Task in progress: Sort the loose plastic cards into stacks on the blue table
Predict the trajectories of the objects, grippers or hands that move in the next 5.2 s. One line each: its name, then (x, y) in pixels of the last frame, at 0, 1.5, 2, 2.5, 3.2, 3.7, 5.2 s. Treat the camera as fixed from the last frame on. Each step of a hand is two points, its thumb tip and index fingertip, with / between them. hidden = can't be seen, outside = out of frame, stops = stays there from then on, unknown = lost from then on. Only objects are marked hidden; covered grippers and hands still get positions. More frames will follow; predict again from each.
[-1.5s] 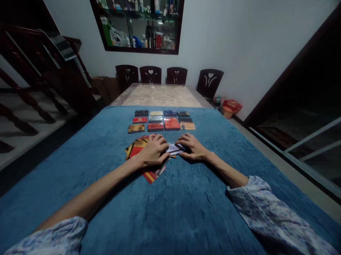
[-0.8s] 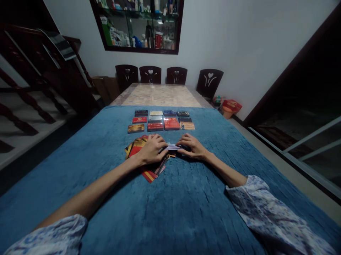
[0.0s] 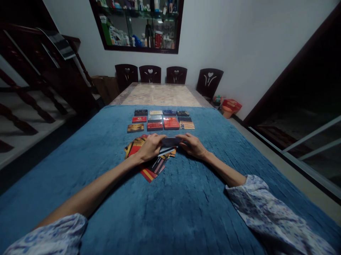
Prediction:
pale lavender card: (170, 142) (170, 140) (168, 139) (162, 130) (156, 120) stops
left hand: (160, 143)/(167, 139) (161, 146)/(166, 135) (160, 145)/(163, 137) (154, 137)/(157, 131) (150, 125)/(152, 119) (149, 122)/(151, 117) (149, 123)/(152, 119)
right hand: (180, 143)/(175, 137) (177, 146)/(173, 133) (174, 145)/(170, 135) (168, 137)/(165, 128) (163, 125)/(162, 120) stops

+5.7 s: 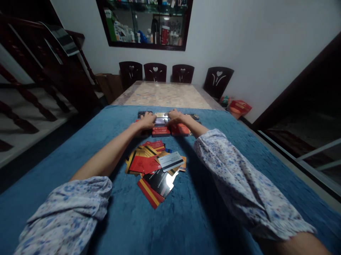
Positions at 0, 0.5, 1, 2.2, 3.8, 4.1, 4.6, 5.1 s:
red card with gold emblem: (150, 165) (150, 165) (150, 165) (146, 163) (140, 158) (139, 154) (138, 151) (137, 150)
left hand: (153, 125)/(157, 120) (151, 127)/(156, 121) (148, 138)/(155, 131) (144, 168)/(148, 161) unknown
right hand: (166, 126)/(165, 117) (166, 124)/(163, 121) (161, 135)/(159, 136) (148, 157)/(147, 154) (146, 159)/(146, 155) (146, 151)/(147, 152) (147, 146)/(146, 147) (150, 149)/(143, 144)

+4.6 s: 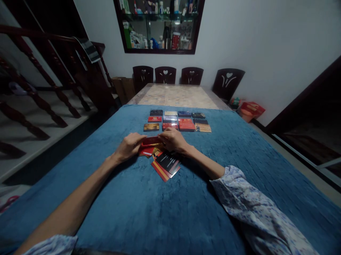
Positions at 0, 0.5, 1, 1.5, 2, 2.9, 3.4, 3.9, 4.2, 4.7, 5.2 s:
red card with gold emblem: (151, 140) (150, 140) (151, 139) (151, 140) (152, 140) (153, 127) (152, 121) stops
left hand: (143, 142)/(148, 139) (142, 144)/(149, 138) (144, 144)/(149, 136) (145, 147)/(148, 134) (145, 145)/(149, 134) (146, 133)/(151, 126) (146, 125)/(150, 120) (149, 121)/(151, 117) (149, 122)/(151, 117) (149, 123)/(151, 121) (150, 123)/(151, 122)
right hand: (158, 137)/(157, 138) (161, 140)/(155, 136) (161, 141)/(154, 134) (159, 146)/(156, 133) (159, 146)/(156, 134) (159, 134)/(159, 126) (159, 127)/(160, 122) (160, 122)/(160, 119) stops

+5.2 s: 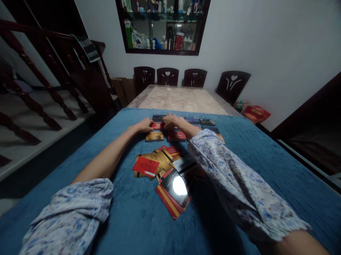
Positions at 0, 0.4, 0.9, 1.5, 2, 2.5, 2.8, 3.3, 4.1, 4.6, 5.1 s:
silver-blue card with black stripe: (184, 164) (184, 164) (184, 164) (184, 164) (184, 164) (184, 164) (184, 164) (184, 164) (183, 160) stops
left hand: (152, 130)/(153, 128) (152, 129)/(153, 127) (151, 128)/(154, 123) (149, 127)/(151, 127) (155, 138)/(157, 140) (167, 153)/(169, 155) (173, 162)/(175, 163) (178, 173)/(178, 165) (171, 161)/(174, 163) (169, 160)/(175, 151) (170, 163)/(176, 150)
right hand: (166, 128)/(165, 126) (165, 128)/(163, 126) (165, 128)/(164, 125) (166, 123)/(166, 125) (178, 137)/(178, 139) (192, 152)/(188, 150) (193, 158)/(188, 152) (190, 166)/(184, 157) (192, 159)/(187, 157) (192, 156)/(187, 148) (191, 161)/(185, 148)

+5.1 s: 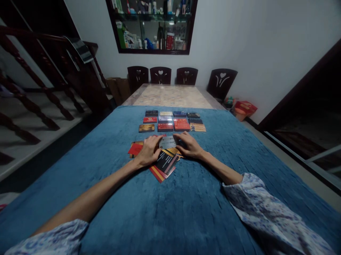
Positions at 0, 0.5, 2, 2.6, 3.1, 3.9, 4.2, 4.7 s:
silver-blue card with black stripe: (168, 142) (169, 142) (168, 141) (167, 136) (166, 129) (165, 120) (165, 118) (165, 117)
left hand: (159, 148)/(164, 138) (160, 149)/(164, 137) (159, 147)/(162, 138) (158, 142)/(161, 133) (158, 135)/(161, 127) (158, 125)/(160, 119) (158, 123)/(160, 118) (159, 121)/(161, 117)
right hand: (176, 146)/(171, 136) (175, 147)/(171, 134) (175, 147)/(171, 136) (175, 142)/(170, 133) (174, 134)/(169, 127) (173, 125)/(170, 121) (172, 122)/(171, 120) (172, 120)/(170, 118)

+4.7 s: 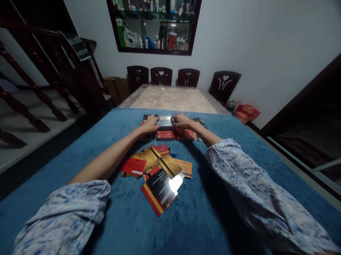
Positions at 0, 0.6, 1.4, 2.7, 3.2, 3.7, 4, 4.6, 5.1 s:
gold card with black stripe: (170, 166) (170, 166) (170, 166) (170, 166) (170, 166) (167, 162) (167, 161) (168, 155) (166, 153)
left hand: (158, 127)/(160, 122) (160, 128)/(161, 124) (158, 128)/(161, 125) (154, 140)/(160, 135) (159, 156)/(169, 154) (157, 162)/(168, 157) (158, 161)/(167, 158) (156, 157)/(162, 159) (157, 155)/(163, 146)
right hand: (174, 126)/(171, 123) (174, 128)/(172, 127) (174, 130)/(172, 127) (178, 138)/(175, 139) (176, 150)/(174, 151) (169, 170)/(173, 163) (173, 172)/(170, 161) (176, 155)/(173, 155) (175, 153)/(170, 148)

